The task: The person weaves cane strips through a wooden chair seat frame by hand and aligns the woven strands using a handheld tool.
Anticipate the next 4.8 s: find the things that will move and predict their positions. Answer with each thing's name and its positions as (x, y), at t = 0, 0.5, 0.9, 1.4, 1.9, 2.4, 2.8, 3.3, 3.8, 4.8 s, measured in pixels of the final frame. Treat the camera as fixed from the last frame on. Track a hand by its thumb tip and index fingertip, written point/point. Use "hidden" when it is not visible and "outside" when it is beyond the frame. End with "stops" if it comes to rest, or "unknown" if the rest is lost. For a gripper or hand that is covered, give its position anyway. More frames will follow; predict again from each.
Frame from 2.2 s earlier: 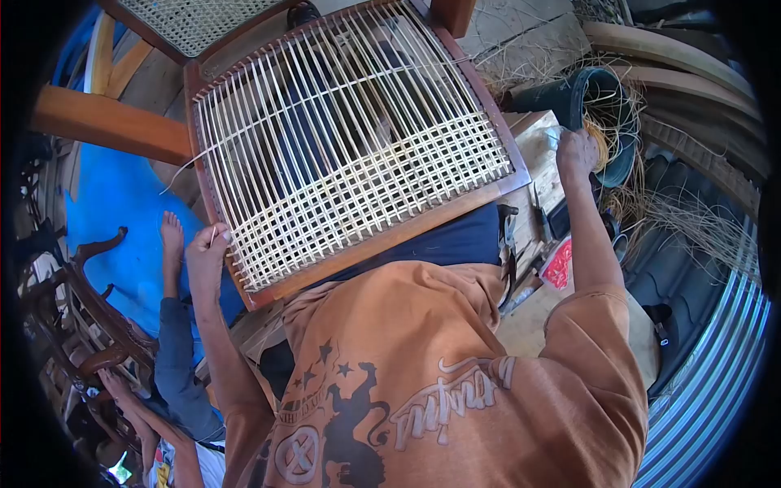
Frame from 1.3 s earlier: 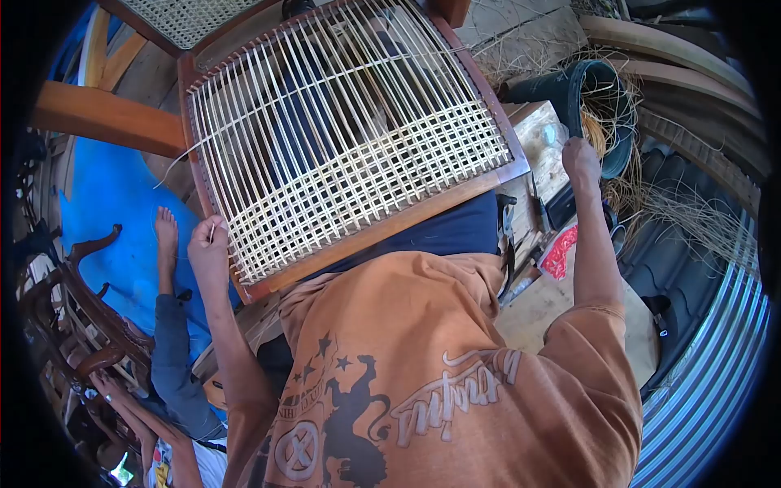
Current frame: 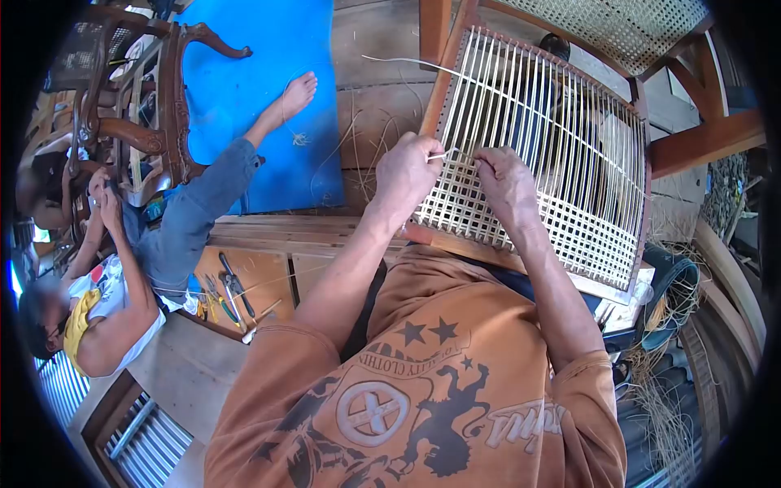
thin flexible cane strand: (438, 155) (437, 156) (437, 156) (403, 167) (398, 177) (400, 178) (401, 177) (404, 173) (434, 142) (414, 150)
left hand: (438, 159)/(437, 150) (438, 158)/(438, 151) (433, 159)/(435, 148) (407, 165)/(403, 156) (394, 178)/(399, 169) (399, 177)/(397, 166) (399, 179)/(397, 167) (401, 171)/(400, 164) (436, 142)/(422, 141) (422, 151)/(412, 150)
right hand: (481, 163)/(478, 156) (477, 164)/(474, 156) (491, 167)/(486, 161) (649, 315)/(654, 312) (458, 160)/(453, 146) (438, 159)/(432, 151) (441, 165)/(433, 151) (442, 149)/(435, 132) (564, 184)/(567, 168) (621, 327)/(622, 325)

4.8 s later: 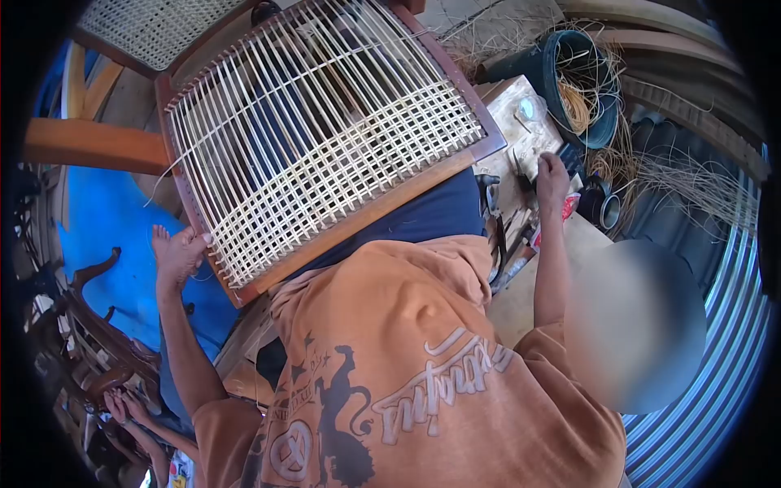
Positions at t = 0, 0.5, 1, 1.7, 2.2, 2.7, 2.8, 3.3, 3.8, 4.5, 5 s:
thin flexible cane strand: (206, 238) (191, 240) (193, 241) (191, 246) (229, 298) (230, 295) (232, 297) (233, 303) (257, 292) (234, 296) (208, 315)
left hand: (207, 235)/(209, 237) (182, 234)/(180, 229) (183, 235)/(183, 230) (187, 243)/(179, 230) (291, 252)/(283, 230) (295, 253)/(291, 234) (300, 251)/(295, 232) (355, 259)/(360, 247) (419, 231)/(419, 231) (391, 242)/(394, 258) (292, 295)/(306, 286)
right hand: (542, 159)/(543, 155) (527, 136)/(528, 135) (533, 213)/(534, 213) (505, 225)/(508, 227) (522, 216)/(524, 219) (520, 239)/(519, 238) (513, 238)/(513, 239) (496, 240)/(494, 246) (430, 241)/(429, 233) (399, 229)/(397, 223) (317, 298)/(292, 277)

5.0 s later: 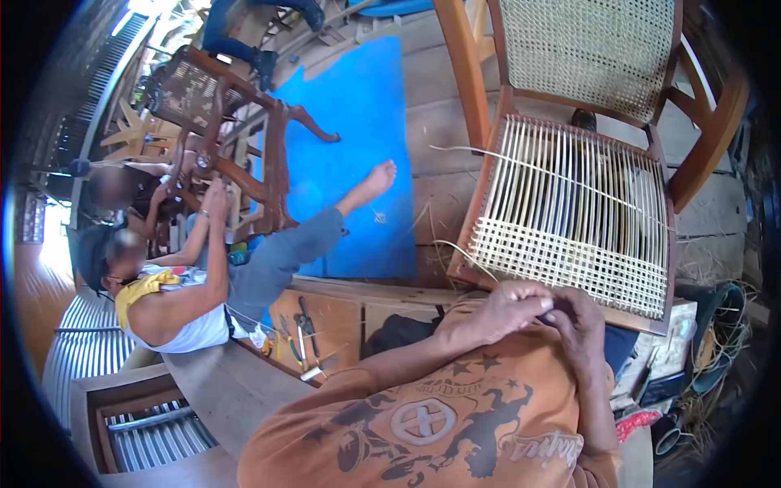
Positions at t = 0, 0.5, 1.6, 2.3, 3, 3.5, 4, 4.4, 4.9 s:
black-handled metal weaving tool: hidden hidden hidden hidden hidden hidden (648, 372) (676, 357) (550, 190)
thin flexible cane strand: (466, 256) (437, 242) (441, 242) (447, 243) (472, 265) (470, 267) (470, 267) (475, 268) (475, 257)
left hand: (546, 303)/(551, 307) (503, 262)/(504, 264) (497, 268)/(497, 257) (498, 266)/(497, 254) (473, 214)/(467, 214) (472, 210)/(462, 215) (481, 209)/(466, 208) (481, 215)/(463, 219) (478, 215)/(465, 220)
right hand: (550, 319)/(556, 294) (512, 256)/(511, 257) (489, 215)/(478, 212) (484, 223)/(476, 219) (512, 208)/(503, 187) (529, 222)/(528, 199) (646, 382)/(655, 378) (670, 361)/(668, 358) (561, 191)/(559, 197)

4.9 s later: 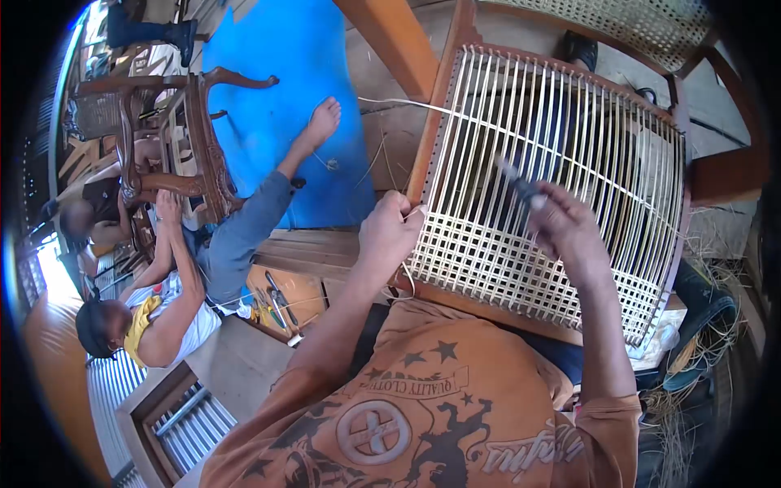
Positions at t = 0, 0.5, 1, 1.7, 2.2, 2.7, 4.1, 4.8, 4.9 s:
black-handled metal weaving tool: (520, 185) (504, 206) (538, 191) (547, 283) (601, 281) (634, 222) (627, 374) hidden hidden
thin flexible cane strand: (409, 278) (409, 280) (410, 282) (389, 246) (389, 246) (389, 246) (389, 246) hidden hidden
left hand: (418, 208)/(402, 213) (418, 207)/(403, 214) (420, 209)/(403, 212) (534, 232)/(513, 221) (546, 245)/(542, 242) (546, 315)/(564, 296) (617, 298)/(617, 288) (410, 109)/(403, 107) (396, 109)/(388, 108)
right hand: (534, 202)/(534, 193) (515, 210)/(513, 222) (550, 200)/(548, 214) (552, 307)/(554, 291) (599, 306)/(606, 286) (653, 231)/(646, 253) (622, 381)/(615, 376) (696, 225)/(690, 217) (710, 237)/(707, 231)

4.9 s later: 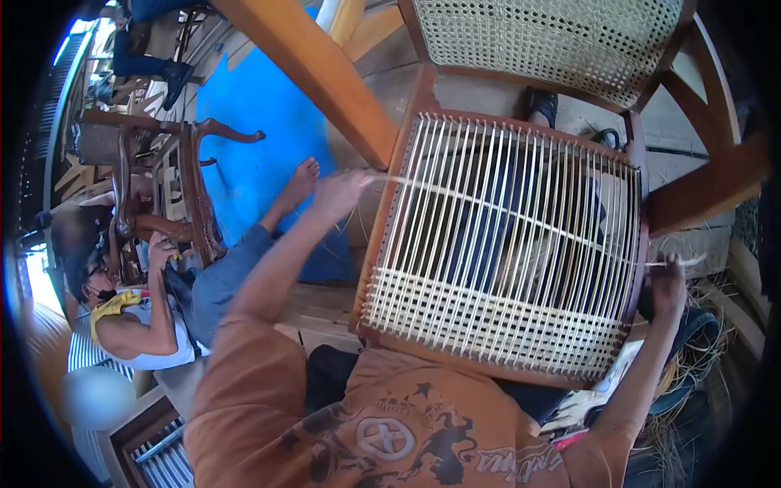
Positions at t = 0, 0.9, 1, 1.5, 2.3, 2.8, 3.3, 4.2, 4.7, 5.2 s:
pale cane guide strip: (512, 212) (517, 203) (513, 199) (539, 194) stops
long stiff cane strip: hidden (369, 169) (342, 161) (334, 177) (676, 268) (641, 291) (640, 294) (633, 289) stops
left hand: (360, 174)/(354, 173) (327, 141)/(328, 136) (315, 140)/(313, 137) (288, 127)/(286, 117) (189, 24)/(207, 11) (616, 189)/(630, 184) (651, 279)/(650, 258) (626, 284)/(632, 270) (621, 302)/(615, 295) (616, 296)/(611, 297)
right hand: (677, 260)/(672, 256) (672, 247)/(674, 246) (663, 238)/(665, 239) (680, 259)/(668, 265) (729, 376)/(730, 369) unknown

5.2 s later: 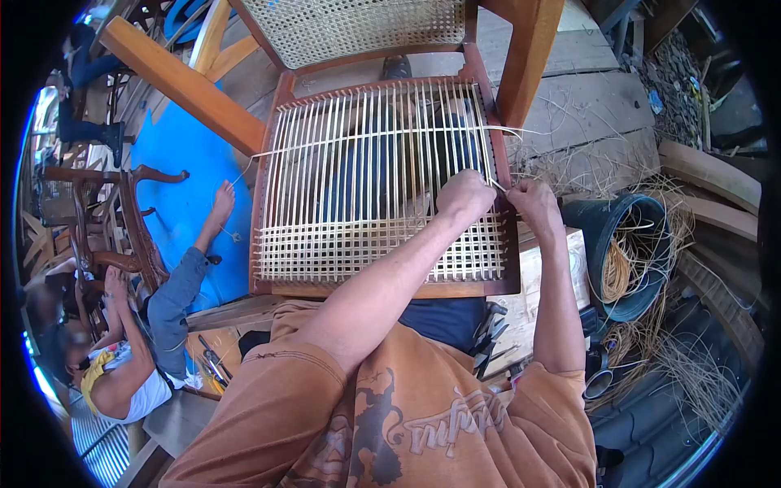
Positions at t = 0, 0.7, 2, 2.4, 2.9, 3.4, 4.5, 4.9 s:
long stiff cane strip: (499, 185) (489, 185) (478, 175) (479, 176) (478, 181) (457, 168) (460, 182) (456, 180)
left hand: (482, 192)/(480, 196) (476, 193)/(474, 198) (464, 187)/(459, 193) (463, 191)/(460, 191) (434, 177)/(438, 179) (439, 178)/(435, 175) (441, 198)/(444, 202) (439, 197)/(433, 201)
right hand: (512, 191)/(516, 195) (506, 190)/(505, 191) (494, 177)/(499, 176) (493, 176)/(498, 174) (509, 183)/(518, 183) (475, 170)/(478, 170) (477, 177)/(479, 175) (474, 181)/(467, 177)

